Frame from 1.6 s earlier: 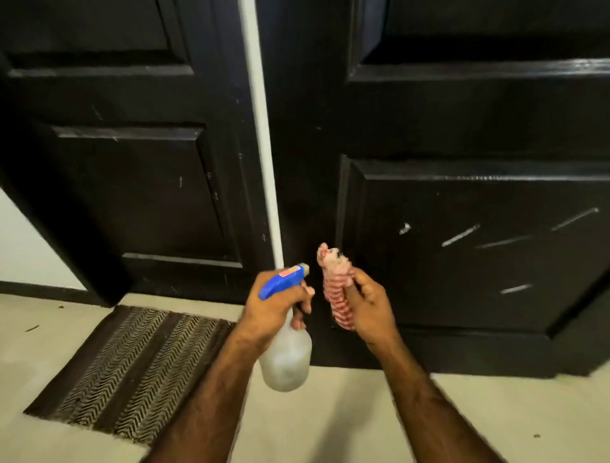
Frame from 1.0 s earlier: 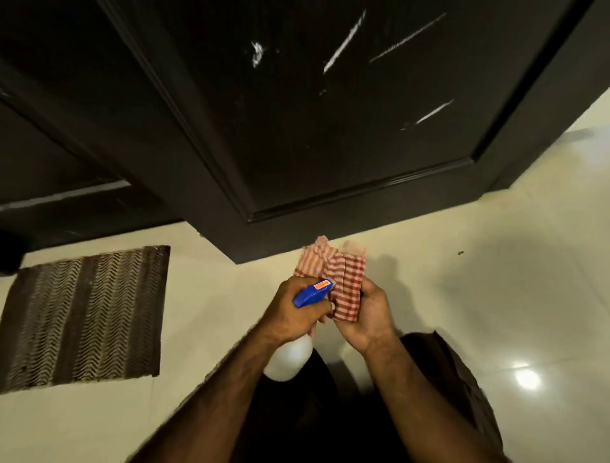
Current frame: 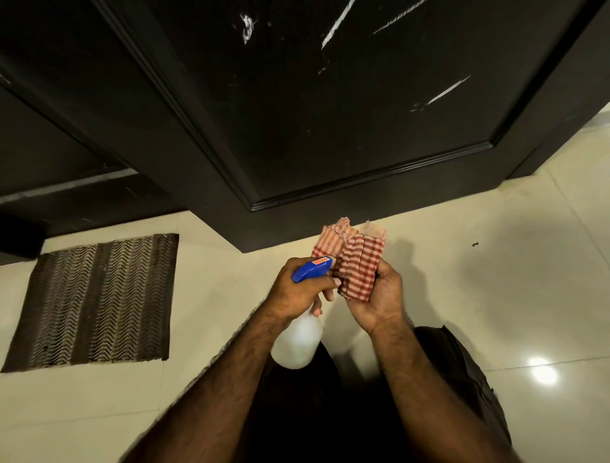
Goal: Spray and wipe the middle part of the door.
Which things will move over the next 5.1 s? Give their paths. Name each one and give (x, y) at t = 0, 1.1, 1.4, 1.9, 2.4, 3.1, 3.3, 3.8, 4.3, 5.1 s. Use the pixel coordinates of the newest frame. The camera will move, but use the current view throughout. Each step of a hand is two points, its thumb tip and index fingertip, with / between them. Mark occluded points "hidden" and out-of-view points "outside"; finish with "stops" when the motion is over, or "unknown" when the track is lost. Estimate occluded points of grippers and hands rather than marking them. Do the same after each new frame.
translucent spray bottle with blue nozzle: (302, 317) (314, 284) (292, 298) (277, 287) (105, 150) (19, 132) (28, 115) (31, 93) outside outside
red and white checkered cloth: (352, 258) (360, 262) (355, 256) (339, 222) outside outside outside outside outside outside
left hand: (334, 277)/(329, 278) (352, 247)/(340, 251) (325, 256)/(320, 259) (320, 245)/(304, 259) (97, 44)/(91, 33) outside outside outside outside outside
right hand: (367, 257)/(347, 250) (366, 257)/(348, 248) (367, 256)/(349, 246) (342, 213)/(327, 206) outside outside outside outside outside outside

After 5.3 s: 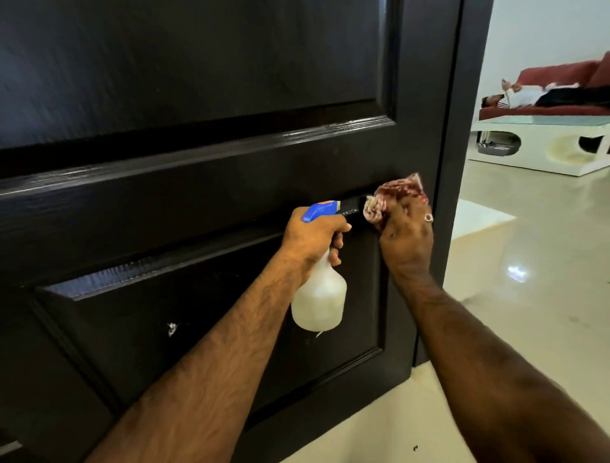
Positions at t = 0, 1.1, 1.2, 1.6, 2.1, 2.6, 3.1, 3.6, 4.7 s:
translucent spray bottle with blue nozzle: (319, 273) (363, 266) (360, 249) (354, 298) (356, 280) (363, 291) (369, 338) (367, 367) (364, 393)
red and white checkered cloth: (393, 199) (423, 179) (421, 142) (408, 275) (405, 241) (403, 162) (412, 304) (412, 323) (400, 323)
left hand: (344, 227)/(341, 229) (389, 225)/(384, 229) (383, 208)/(380, 216) (376, 258)/(371, 258) (376, 241)/(373, 247) (380, 252)/(378, 255) (385, 305)/(381, 309) (378, 338)/(374, 343) (373, 376)/(370, 374)
right hand: (397, 213)/(393, 200) (420, 188)/(421, 171) (419, 153)/(421, 134) (408, 277)/(412, 268) (402, 247)/(410, 232) (414, 156)/(422, 161) (416, 301)/(415, 299) (417, 321)/(425, 317) (401, 323)/(414, 317)

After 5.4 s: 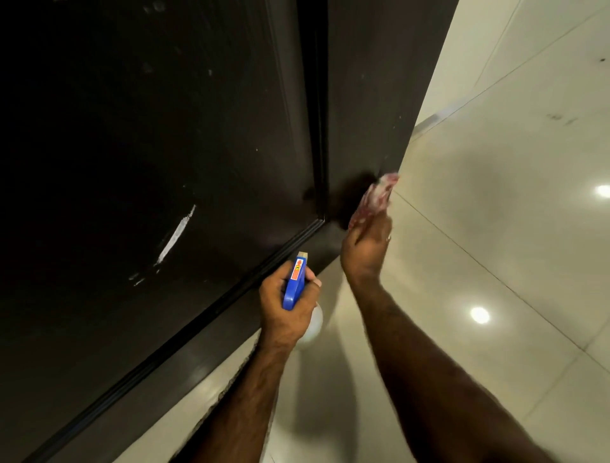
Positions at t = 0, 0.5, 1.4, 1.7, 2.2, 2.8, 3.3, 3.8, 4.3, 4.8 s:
translucent spray bottle with blue nozzle: (302, 304) (288, 322) (289, 338) (279, 354) (260, 393) (247, 407) (215, 432) (188, 462) outside outside
red and white checkered cloth: (374, 200) (334, 258) (317, 276) (300, 234) (282, 274) (265, 313) (244, 335) (225, 357) (206, 364) (157, 391)
left hand: (314, 280)/(312, 277) (303, 299)/(299, 297) (302, 320)/(297, 320) (296, 334)/(291, 338) (277, 369)/(274, 375) (261, 383)/(256, 390) (226, 407)/(223, 411) (201, 431)/(200, 433) (179, 446)/(176, 451) outside
right hand: (359, 224)/(376, 207) (331, 262)/(335, 255) (316, 284)/(325, 262) (300, 248)/(312, 236) (281, 285)/(296, 267) (256, 323)/(272, 296) (229, 350)/(246, 320) (214, 362)/(224, 349) (195, 382)/(214, 349) (147, 410)/(160, 375)

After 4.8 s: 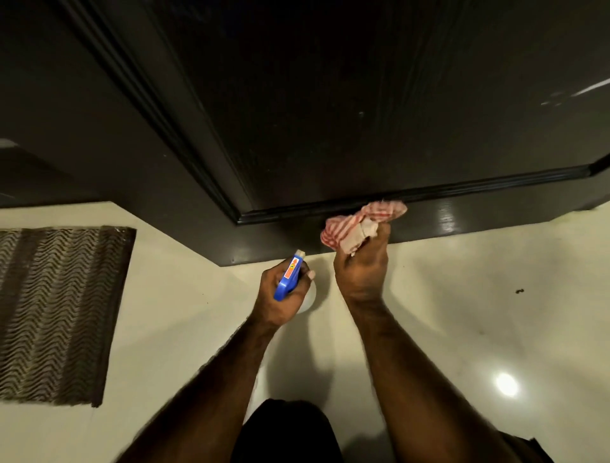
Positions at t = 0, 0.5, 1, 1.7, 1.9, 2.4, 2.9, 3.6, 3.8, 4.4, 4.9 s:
translucent spray bottle with blue nozzle: (295, 286) (276, 290) (259, 301) (213, 323) (202, 328) (201, 328) (200, 327) (198, 319) (184, 308) (134, 327) (71, 335)
red and white checkered cloth: (358, 226) (334, 226) (294, 227) (264, 264) (221, 243) (202, 243) (201, 248) (183, 225) (133, 194) outside outside
left hand: (310, 273)/(305, 275) (293, 274)/(285, 280) (274, 285)/(271, 275) (230, 304)/(226, 310) (218, 306)/(210, 319) (217, 307)/(207, 323) (217, 310)/(204, 322) (212, 301)/(208, 314) (199, 284)/(197, 285) (147, 273)/(148, 283) (70, 268)/(80, 284)
right hand: (343, 235)/(368, 216) (326, 242)/(346, 230) (286, 241)/(302, 231) (261, 265)/(265, 263) (221, 248)/(229, 242) (202, 250)/(213, 249) (204, 251)/(212, 244) (205, 226)/(202, 218) (156, 206)/(138, 187) outside outside

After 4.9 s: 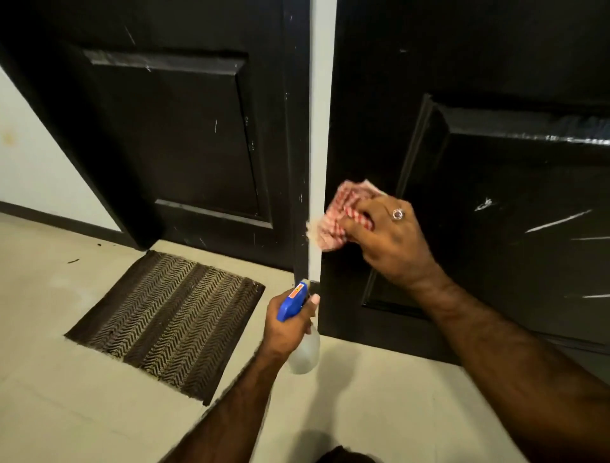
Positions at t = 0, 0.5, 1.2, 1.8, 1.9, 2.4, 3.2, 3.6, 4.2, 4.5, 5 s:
translucent spray bottle with blue nozzle: (298, 330) (297, 326) (312, 289) (345, 256) (340, 266) (346, 293) (356, 337) (350, 342) (383, 343) (388, 342) (446, 344)
red and white checkered cloth: (343, 214) (343, 231) (371, 112) (422, 138) (422, 142) (391, 236) (422, 322) (462, 329) (505, 334) (436, 321) outside
left hand: (315, 298)/(307, 307) (311, 291)/(307, 304) (328, 249)/(323, 264) (371, 208)/(367, 215) (365, 223)/(360, 230) (367, 259)/(358, 273) (382, 312)/(372, 318) (372, 315)/(362, 324) (413, 326)/(403, 326) (415, 325)/(406, 327) (482, 331)/(466, 335)
right hand: (361, 229)/(350, 215) (357, 245)/(346, 234) (389, 135)/(379, 109) (443, 160)/(432, 135) (440, 164)/(429, 141) (397, 253)/(393, 240) (443, 334)/(430, 322) (453, 326)/(458, 326) (506, 340)/(509, 335) (427, 326)/(430, 320) (608, 361)/(609, 358)

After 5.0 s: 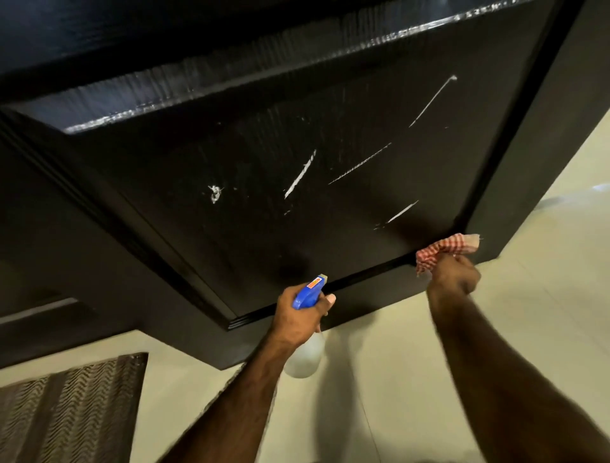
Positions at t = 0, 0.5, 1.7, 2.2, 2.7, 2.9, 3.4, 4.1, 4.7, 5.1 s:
translucent spray bottle with blue nozzle: (305, 330) (326, 323) (444, 186) (413, 244) (445, 164) (398, 154) (80, 258) (158, 432) (254, 462) (247, 439)
red and white checkered cloth: (444, 250) (427, 261) (539, 94) (465, 232) (524, 105) outside (261, 24) (295, 313) (342, 360) (316, 343)
left hand: (332, 296)/(320, 309) (353, 294)/(339, 306) (496, 131)/(480, 140) (448, 202)/(434, 205) (507, 86)/(489, 94) (460, 55)/(426, 57) (94, 162)/(89, 186) (188, 358)/(185, 364) (293, 401)/(278, 399) (285, 382)/(272, 378)
right hand: (441, 257)/(443, 253) (423, 265)/(432, 264) (531, 127)/(528, 114) (455, 236)/(460, 231) (546, 99)/(542, 102) outside (273, 48)/(267, 45) (313, 304)/(267, 293) (358, 352)/(356, 353) (325, 340)/(327, 322)

